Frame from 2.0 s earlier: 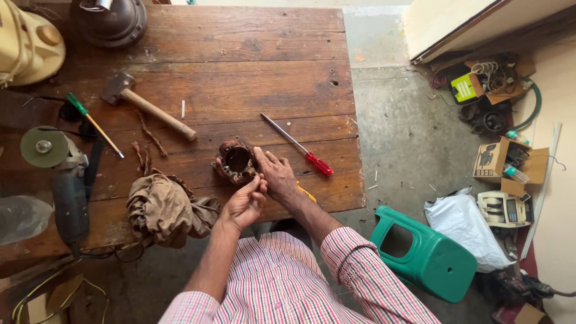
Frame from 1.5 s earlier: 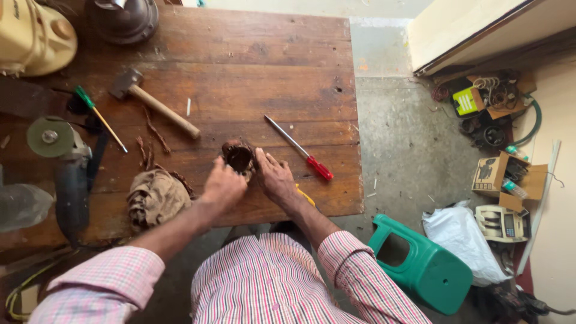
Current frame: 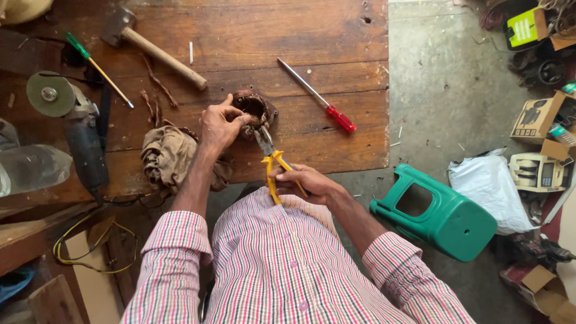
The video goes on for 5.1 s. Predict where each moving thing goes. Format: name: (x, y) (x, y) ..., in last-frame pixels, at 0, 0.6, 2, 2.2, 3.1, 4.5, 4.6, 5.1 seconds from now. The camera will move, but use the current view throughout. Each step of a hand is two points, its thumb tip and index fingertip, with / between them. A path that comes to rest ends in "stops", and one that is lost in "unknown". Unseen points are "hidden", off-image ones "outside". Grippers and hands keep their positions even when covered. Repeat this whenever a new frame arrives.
round motor stator with copper windings: (251, 111) (254, 109) (258, 113) (260, 110) (240, 115) (236, 114) stops
yellow-handled pliers: (273, 158) (269, 143) (269, 152) (268, 155) (265, 151) stops
left hand: (250, 116)/(245, 110) (251, 99)/(235, 81) (265, 96)/(251, 74) (264, 93)/(249, 72) (253, 134)/(257, 140) (245, 123)/(249, 141) stops
right hand: (280, 174)/(272, 174) (283, 147)/(276, 158) (269, 167)/(272, 173) (265, 169)/(277, 163) (262, 160)/(271, 155) (270, 156)/(262, 164) (264, 160)/(261, 166) (260, 161)/(258, 165)

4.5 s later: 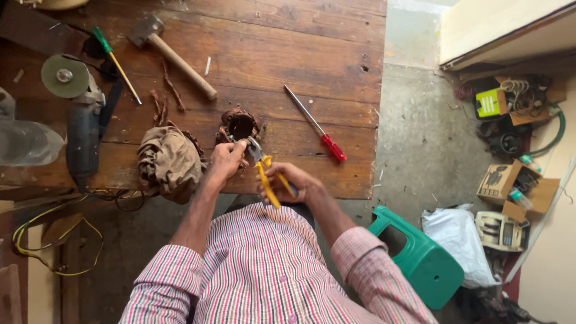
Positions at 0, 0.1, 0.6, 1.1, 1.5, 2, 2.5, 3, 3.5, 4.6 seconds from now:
yellow-handled pliers: (264, 163) (261, 163) (260, 164) (255, 167) (259, 163) (255, 155) (286, 169) (302, 156) stops
twisted bundle of copper wire: hidden hidden hidden hidden hidden hidden (255, 152) (238, 127) (258, 133) (262, 141)
left hand: (245, 138)/(246, 156) (244, 139)/(245, 156) (243, 140)/(245, 157) (239, 145)/(242, 162) (239, 144)/(240, 161) (238, 134)/(241, 150) (251, 152)/(247, 158) (230, 126)/(233, 143) (250, 134)/(251, 152) (255, 140)/(253, 146)
right hand: (265, 172)/(256, 178) (258, 175)/(254, 180) (254, 175)/(250, 180) (252, 174)/(258, 174) (251, 171)/(251, 181) (257, 160)/(239, 171) (284, 182)/(287, 175) (294, 166)/(301, 160) (275, 148)/(283, 122) (272, 153)/(278, 127)

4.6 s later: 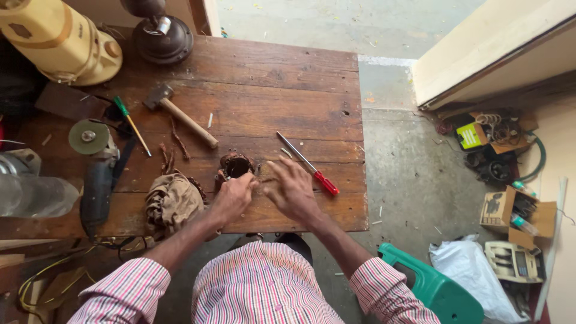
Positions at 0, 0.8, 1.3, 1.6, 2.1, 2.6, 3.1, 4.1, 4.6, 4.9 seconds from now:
crumpled brown cloth: (174, 203) (174, 203) (174, 203) (174, 203) (174, 203) (174, 203) (174, 203) (174, 203) (177, 208) (170, 230)
twisted bundle of copper wire: (259, 183) (276, 191) (276, 205) (279, 185) (285, 185) (275, 211) (280, 195) (209, 170) (192, 144) (192, 144)
left hand: (253, 182)/(251, 188) (271, 190)/(265, 202) (262, 197)/(267, 191) (268, 183)/(268, 181) (281, 189)/(267, 203) (272, 189)/(267, 189) (288, 215)/(278, 218) (211, 180)/(197, 177) (163, 203)/(158, 198) (119, 224)/(134, 215)
right hand: (268, 193)/(273, 169) (274, 197)/(283, 191) (275, 216)/(286, 219) (281, 199)/(287, 191) (283, 178)/(295, 186) (280, 239)/(290, 242) (288, 195)/(293, 181) (297, 217)/(304, 195) (297, 220)/(302, 200) (265, 206)/(258, 203)

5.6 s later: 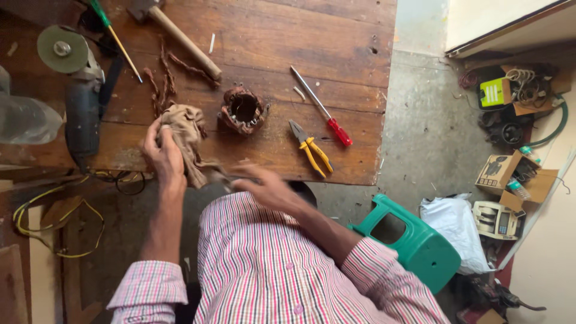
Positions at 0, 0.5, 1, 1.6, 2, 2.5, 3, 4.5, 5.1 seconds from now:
round motor stator with copper windings: (243, 110) (244, 106) (248, 108) (247, 108) (247, 108) (247, 109) (249, 107) (243, 102) (241, 98)
red-handled screwdriver: (325, 112) (326, 111) (320, 153) (312, 161) (313, 141) (297, 161) (306, 146) (298, 141) (290, 155)
crumpled brown cloth: (184, 144) (175, 136) stops
left hand: (165, 126)/(159, 118) (263, 106)/(253, 106) (269, 129)/(248, 114) (267, 131)/(250, 115) (267, 133)/(252, 113) (268, 136)/(246, 107) (270, 135)/(232, 83) (266, 131)/(226, 77) (250, 125)/(226, 74)
right hand: (238, 186)/(236, 169) (330, 129)/(340, 112) (324, 163)/(324, 152) (320, 167)/(315, 166) (321, 141)/(317, 152) (296, 165)/(298, 164) (307, 152)/(315, 145) (299, 152)/(311, 152) (293, 162)/(299, 166)

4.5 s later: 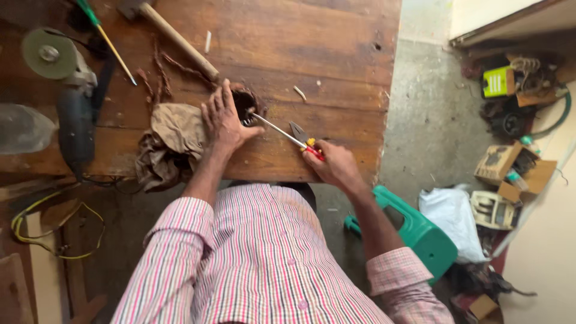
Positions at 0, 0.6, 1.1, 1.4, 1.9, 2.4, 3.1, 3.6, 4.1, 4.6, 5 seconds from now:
round motor stator with copper windings: (242, 104) (238, 101) (238, 105) (237, 104) (233, 101) (236, 107) (244, 117) (242, 117) (244, 116) (247, 118) (251, 117)
yellow-handled pliers: (308, 143) (308, 143) (308, 143) (308, 143) (308, 143) (308, 143) (308, 143) (310, 146) (270, 154) (268, 136) (265, 149)
red-handled screwdriver: (300, 144) (292, 156) (286, 163) (290, 160) (287, 156) (294, 164) (326, 128) stops
left hand: (266, 132)/(223, 77) (249, 127)/(224, 73) (248, 132)/(224, 73) (247, 127)/(224, 79) (238, 126)/(221, 82) (244, 134)/(226, 80) (256, 130)/(234, 85) (254, 136)/(228, 87) (251, 139)/(238, 115) (254, 103)/(242, 73) (254, 101)/(239, 75)
right hand: (300, 155)/(312, 153) (294, 163)/(300, 166) (287, 169)/(293, 176) (294, 167)/(298, 172) (293, 164)/(296, 169) (300, 171)/(304, 172) (319, 151)/(332, 140) (304, 156)/(315, 148) (271, 168)/(272, 169) (265, 144)/(269, 154) (261, 165)/(269, 160)

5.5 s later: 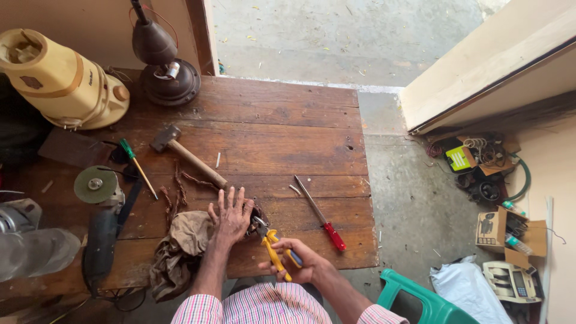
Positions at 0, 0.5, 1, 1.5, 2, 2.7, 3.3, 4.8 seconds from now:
yellow-handled pliers: (270, 238) (266, 246) (271, 243) (270, 246) (277, 236) (283, 236) (289, 246) (270, 249)
left hand: (253, 200)/(242, 186) (254, 203)/(243, 181) (250, 201)/(240, 188) (249, 200)/(239, 187) (245, 200)/(233, 184) (271, 215)/(267, 211) (269, 212)/(265, 209) (256, 215)/(254, 214)
right hand: (275, 246)/(272, 250) (262, 265)/(277, 236) (274, 256)/(265, 261) (269, 262)/(277, 255) (280, 257)/(289, 238) (287, 256)/(290, 243) (296, 267)/(294, 261) (268, 264)/(272, 266)

